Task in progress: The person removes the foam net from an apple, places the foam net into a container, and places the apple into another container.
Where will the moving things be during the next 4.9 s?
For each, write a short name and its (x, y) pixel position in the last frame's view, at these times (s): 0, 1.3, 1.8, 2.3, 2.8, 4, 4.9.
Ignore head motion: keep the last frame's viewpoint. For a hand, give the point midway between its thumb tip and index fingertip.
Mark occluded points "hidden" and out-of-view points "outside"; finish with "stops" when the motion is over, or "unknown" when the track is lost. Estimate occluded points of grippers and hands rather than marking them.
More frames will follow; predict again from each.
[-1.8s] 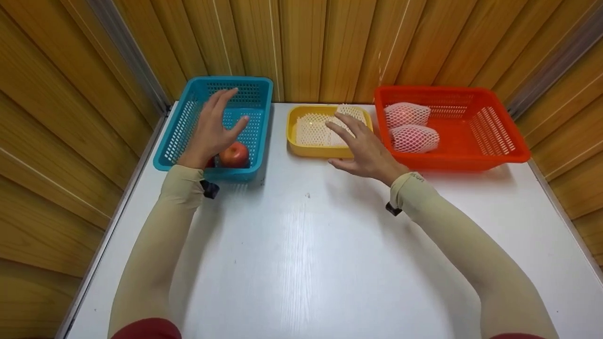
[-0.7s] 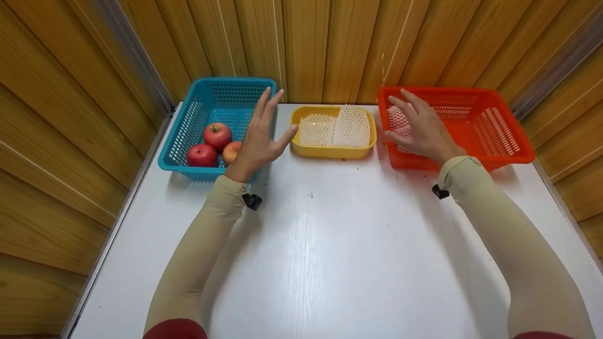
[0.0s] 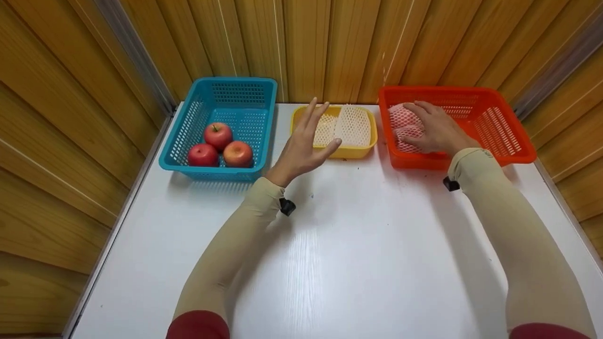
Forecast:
left hand: (339, 126) (382, 146) (395, 145) (407, 146) stops
right hand: (407, 124) (410, 138) (414, 140) (419, 139) (419, 140) (422, 140) (424, 136)

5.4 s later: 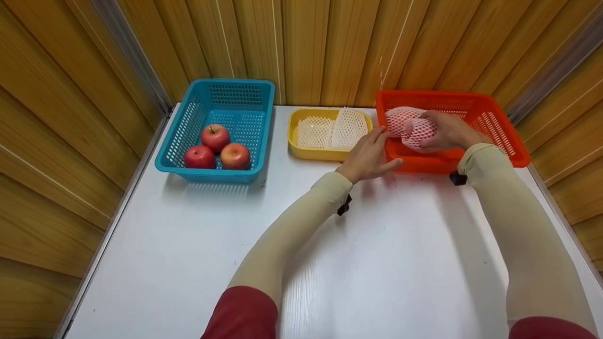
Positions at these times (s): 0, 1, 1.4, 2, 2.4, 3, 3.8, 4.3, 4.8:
red-yellow apple: (420, 134) (421, 130) (420, 130) (416, 130) (408, 131) (390, 135) (371, 158) (360, 168) (346, 174)
white foam net: (420, 134) (422, 130) (421, 129) (417, 129) (410, 130) (390, 134) (374, 157) (362, 166) (346, 172)
left hand: (401, 149) (359, 144) (337, 144) (322, 145) (318, 146) (314, 147) (310, 147) (308, 150) (306, 153)
right hand: (424, 134) (423, 131) (423, 131) (418, 131) (410, 133) (389, 139) (379, 149) (367, 159) (352, 167)

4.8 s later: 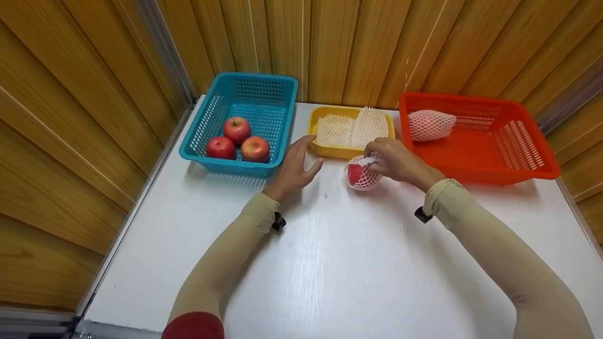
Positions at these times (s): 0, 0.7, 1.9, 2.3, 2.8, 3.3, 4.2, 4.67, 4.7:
left hand: (326, 150) (323, 151) (325, 161) (339, 179) (344, 177) (353, 175) (358, 179) stops
right hand: (371, 167) (365, 172) (359, 178) (359, 177) (363, 176) (373, 174) stops

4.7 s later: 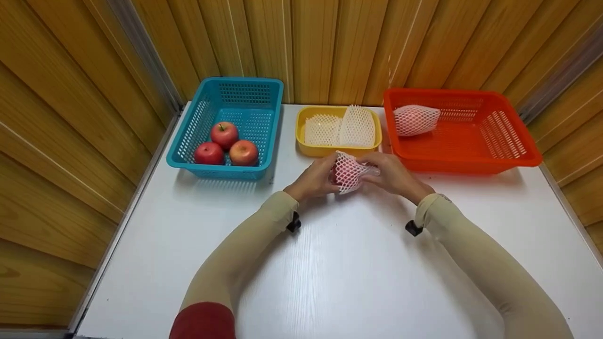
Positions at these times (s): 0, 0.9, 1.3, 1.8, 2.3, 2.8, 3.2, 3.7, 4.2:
red-yellow apple: (346, 173) (338, 174) (330, 175) (325, 177) stops
white foam net: (351, 172) (347, 171) (345, 169) (348, 164) (350, 160) (352, 154) (350, 141) (345, 129) (338, 120)
left hand: (347, 178) (344, 177) (340, 177) (333, 180) (330, 184) stops
right hand: (363, 174) (362, 173) (365, 169) (362, 163) (359, 153) (363, 153) (360, 143) (355, 134) (347, 123)

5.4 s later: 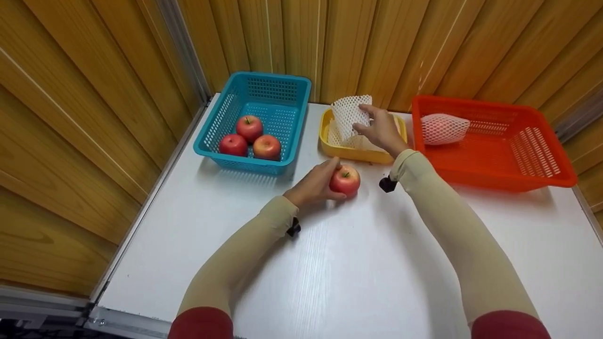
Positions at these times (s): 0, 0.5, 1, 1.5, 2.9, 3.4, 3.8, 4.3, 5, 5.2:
red-yellow apple: (345, 181) (345, 181) (345, 181) (345, 181) (345, 181) (346, 180) (343, 173) (323, 154) (291, 128) (286, 125)
left hand: (350, 185) (350, 185) (350, 186) (350, 185) (353, 185) (354, 183) (352, 175) (333, 157) (302, 133) (296, 128)
right hand: (361, 119) (355, 125) (356, 134) (357, 137) (346, 140) (350, 138) (350, 137) (344, 145) (337, 146) (332, 149)

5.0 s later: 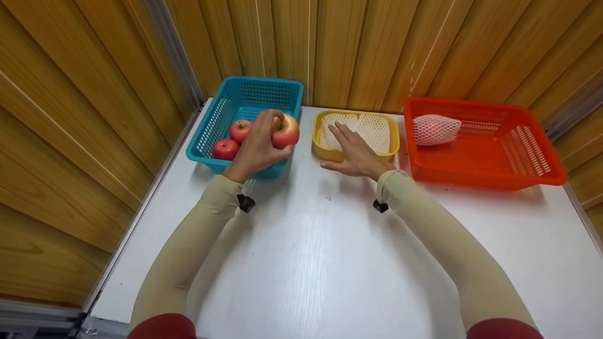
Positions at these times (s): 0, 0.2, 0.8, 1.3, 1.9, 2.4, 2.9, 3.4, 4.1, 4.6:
red-yellow apple: (283, 132) (278, 129) (269, 121) (266, 118) (265, 117) (265, 117) (269, 117) (270, 120) (272, 125) (275, 127)
left hand: (294, 136) (289, 132) (280, 123) (276, 120) (275, 118) (275, 120) (280, 120) (281, 123) stops
right hand: (330, 148) (325, 151) (312, 156) (297, 161) (287, 160) stops

